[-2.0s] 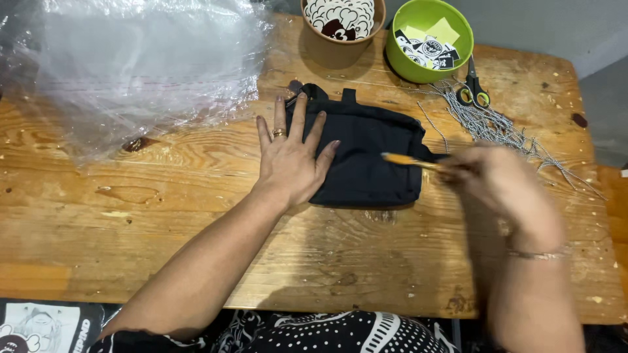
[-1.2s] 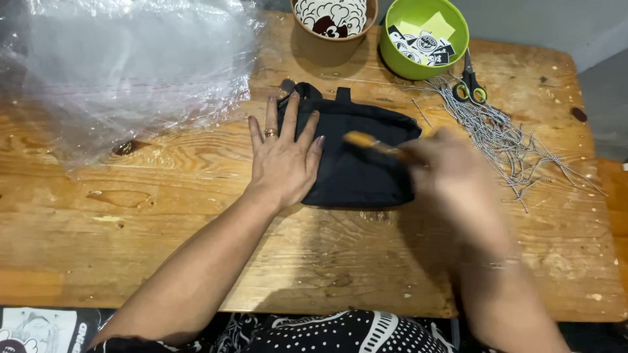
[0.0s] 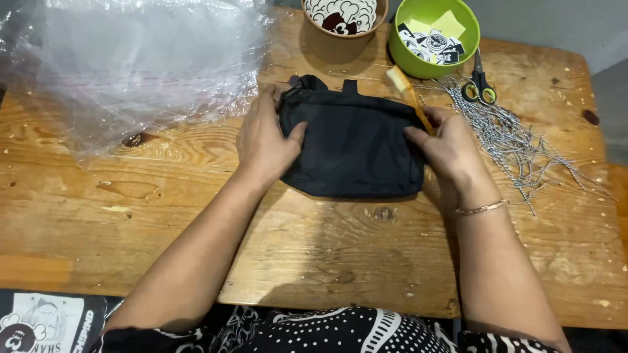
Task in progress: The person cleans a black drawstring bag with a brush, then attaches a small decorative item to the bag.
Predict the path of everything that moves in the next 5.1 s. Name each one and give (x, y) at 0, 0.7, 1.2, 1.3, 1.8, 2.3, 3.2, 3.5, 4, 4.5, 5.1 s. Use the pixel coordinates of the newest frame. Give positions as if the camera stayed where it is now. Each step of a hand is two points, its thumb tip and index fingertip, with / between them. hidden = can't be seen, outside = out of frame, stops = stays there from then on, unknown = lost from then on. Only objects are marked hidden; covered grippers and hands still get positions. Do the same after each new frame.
orange toothbrush: (420, 114) (448, 174) (376, 158) (374, 156) (374, 134) (407, 126) (373, 116) (389, 119) (343, 112) (426, 125) (347, 112)
left hand: (303, 124)/(274, 87) (284, 194)/(287, 163) (364, 164)/(322, 112) (364, 178)/(315, 119) (363, 181)/(315, 125) (363, 184)/(353, 137) (364, 183)/(352, 137) (363, 182)/(350, 137) (361, 184)/(348, 141) (364, 186)/(346, 140) (360, 188)/(345, 140)
right hand: (405, 130)/(417, 109) (453, 197)/(441, 193) (384, 161)/(383, 148) (394, 165)/(383, 154) (387, 140)/(379, 134) (421, 130)/(414, 125) (379, 120)/(377, 113) (406, 126)/(399, 116) (362, 135)/(343, 118) (433, 149)/(422, 130) (364, 142)/(349, 121)

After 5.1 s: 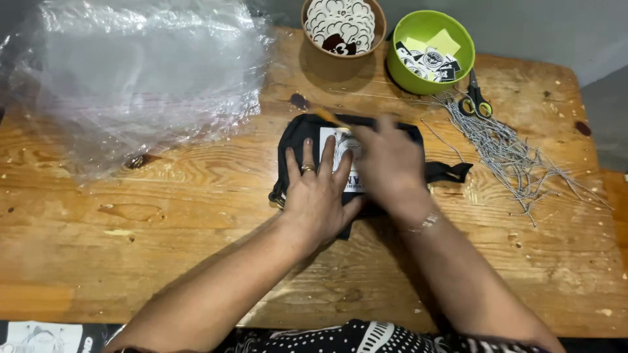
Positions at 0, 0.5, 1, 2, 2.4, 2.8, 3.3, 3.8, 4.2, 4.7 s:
orange toothbrush: (348, 127) (336, 130) (338, 136) (416, 150) (349, 135) (388, 143) (359, 140) (347, 126) (348, 141) (354, 133)
left hand: (364, 203)/(347, 155) (362, 202)/(345, 156) (350, 200)/(341, 159) (368, 199)/(345, 150) (367, 199)/(348, 151) (368, 198)/(347, 151) (372, 203)/(341, 141) (369, 205)/(313, 121) stops
right hand: (367, 157)/(351, 137) (348, 156)/(335, 131) (343, 173)/(337, 150) (432, 173)/(416, 154) (362, 144)/(348, 136) (405, 152)/(390, 145) (373, 149)/(358, 142) (366, 134)/(345, 122) (371, 145)/(343, 139) (367, 138)/(351, 128)

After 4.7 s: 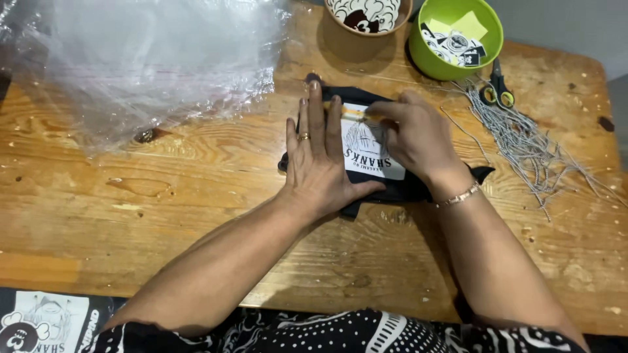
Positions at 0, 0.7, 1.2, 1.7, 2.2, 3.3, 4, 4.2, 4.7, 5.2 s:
black pouch with white printed patch: (369, 145) (369, 143) (369, 142) (367, 142) (367, 143) (363, 142) (360, 141) (359, 142) (356, 141) (352, 141)
orange toothbrush: (371, 117) (373, 122) (452, 144) (420, 171) (429, 189) (461, 137) (380, 138) (445, 127) (432, 126) (466, 152)
left hand: (381, 189)/(333, 101) (383, 185)/(339, 100) (385, 175)/(339, 116) (385, 180)/(337, 114) (378, 159)/(339, 117) (383, 178)/(335, 116) (377, 175)/(328, 115) (377, 175)/(326, 116) (376, 175)/(325, 116) (372, 178)/(321, 118)
right hand: (385, 123)/(368, 112) (369, 130)/(370, 118) (472, 154)/(455, 139) (433, 191)/(420, 168) (459, 207)/(433, 189) (484, 160)/(465, 135) (397, 153)/(381, 133) (465, 150)/(448, 124) (445, 152)/(423, 125) (470, 166)/(463, 155)

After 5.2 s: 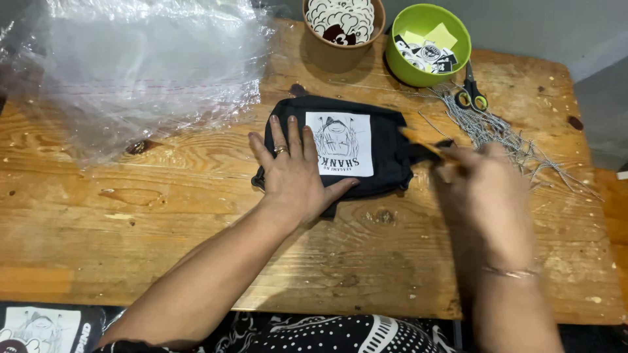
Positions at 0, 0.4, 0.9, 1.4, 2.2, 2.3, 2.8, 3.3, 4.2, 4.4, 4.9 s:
black pouch with white printed patch: (336, 147) (333, 150) (330, 162) (342, 167) (338, 169) (338, 169) (335, 172) (339, 173) (363, 209) (362, 199) (344, 189)
orange toothbrush: (440, 153) (464, 153) (459, 131) (455, 154) (460, 164) stops
left hand: (356, 181)/(305, 126) (351, 181)/(300, 128) (358, 205)/(328, 151) (347, 217)/(359, 198) (340, 172)/(329, 137) (339, 172)/(329, 136) (345, 172)/(316, 141) (350, 182)/(316, 150) (371, 192)/(368, 158) (354, 190)/(350, 154) (324, 148)/(311, 140)
right hand: (445, 166)/(440, 156) (453, 162)/(454, 145) (470, 143)/(459, 125) (463, 161)/(465, 153) (363, 180)/(393, 144) (331, 212)/(348, 163) (379, 147)/(380, 118) (393, 148)/(388, 138) (373, 171)/(376, 137) (363, 162)/(357, 127) (357, 151)/(362, 132)

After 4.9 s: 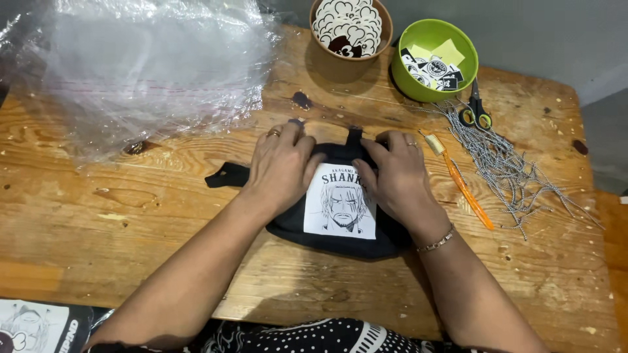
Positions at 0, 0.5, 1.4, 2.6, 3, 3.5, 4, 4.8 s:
skull-and-crossbones tag: hidden hidden (348, 39) (362, 139) (355, 146) (347, 190) (340, 192) (341, 192)
left hand: (323, 158)/(310, 149) (338, 135)/(335, 119) (341, 47)/(336, 32) (361, 147)/(358, 141) (365, 168)/(358, 135) (354, 180)/(353, 161) (341, 177)/(347, 164) (346, 172)/(344, 161)
right hand: (356, 163)/(363, 144) (370, 108)/(372, 107) (362, 37)/(372, 29) (386, 147)/(385, 136) (380, 158)/(382, 155) (362, 170)/(364, 170) (377, 168)/(377, 165) (469, 138)/(476, 139)

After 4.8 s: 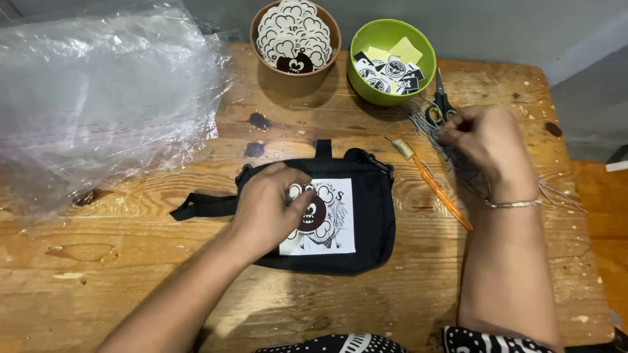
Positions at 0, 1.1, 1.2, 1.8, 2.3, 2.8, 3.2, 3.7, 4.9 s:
skull-and-crossbones tag: (309, 214) (305, 208) (306, 206) (308, 198) (307, 195) (315, 198) (314, 198) (313, 211) (319, 222)
thin black-and-white string: (444, 135) (362, 183) (343, 191) (328, 193) (322, 182) (325, 179) (322, 181) (314, 191) (319, 193)
left hand: (312, 192)/(308, 180) (312, 190)/(310, 179) (313, 188)/(311, 177) (308, 188)/(308, 168) (310, 192)/(316, 171) (314, 197)/(319, 169) (311, 196)/(316, 166) (307, 187)/(319, 172) (317, 190)/(321, 166)
right hand: (437, 137)/(444, 137) (368, 180)/(362, 181) (351, 191)/(343, 190) (319, 194)/(326, 195) (322, 190)/(331, 201) (325, 187)/(333, 197) (318, 187)/(323, 190) (315, 193)/(321, 191) (314, 202)/(314, 195)

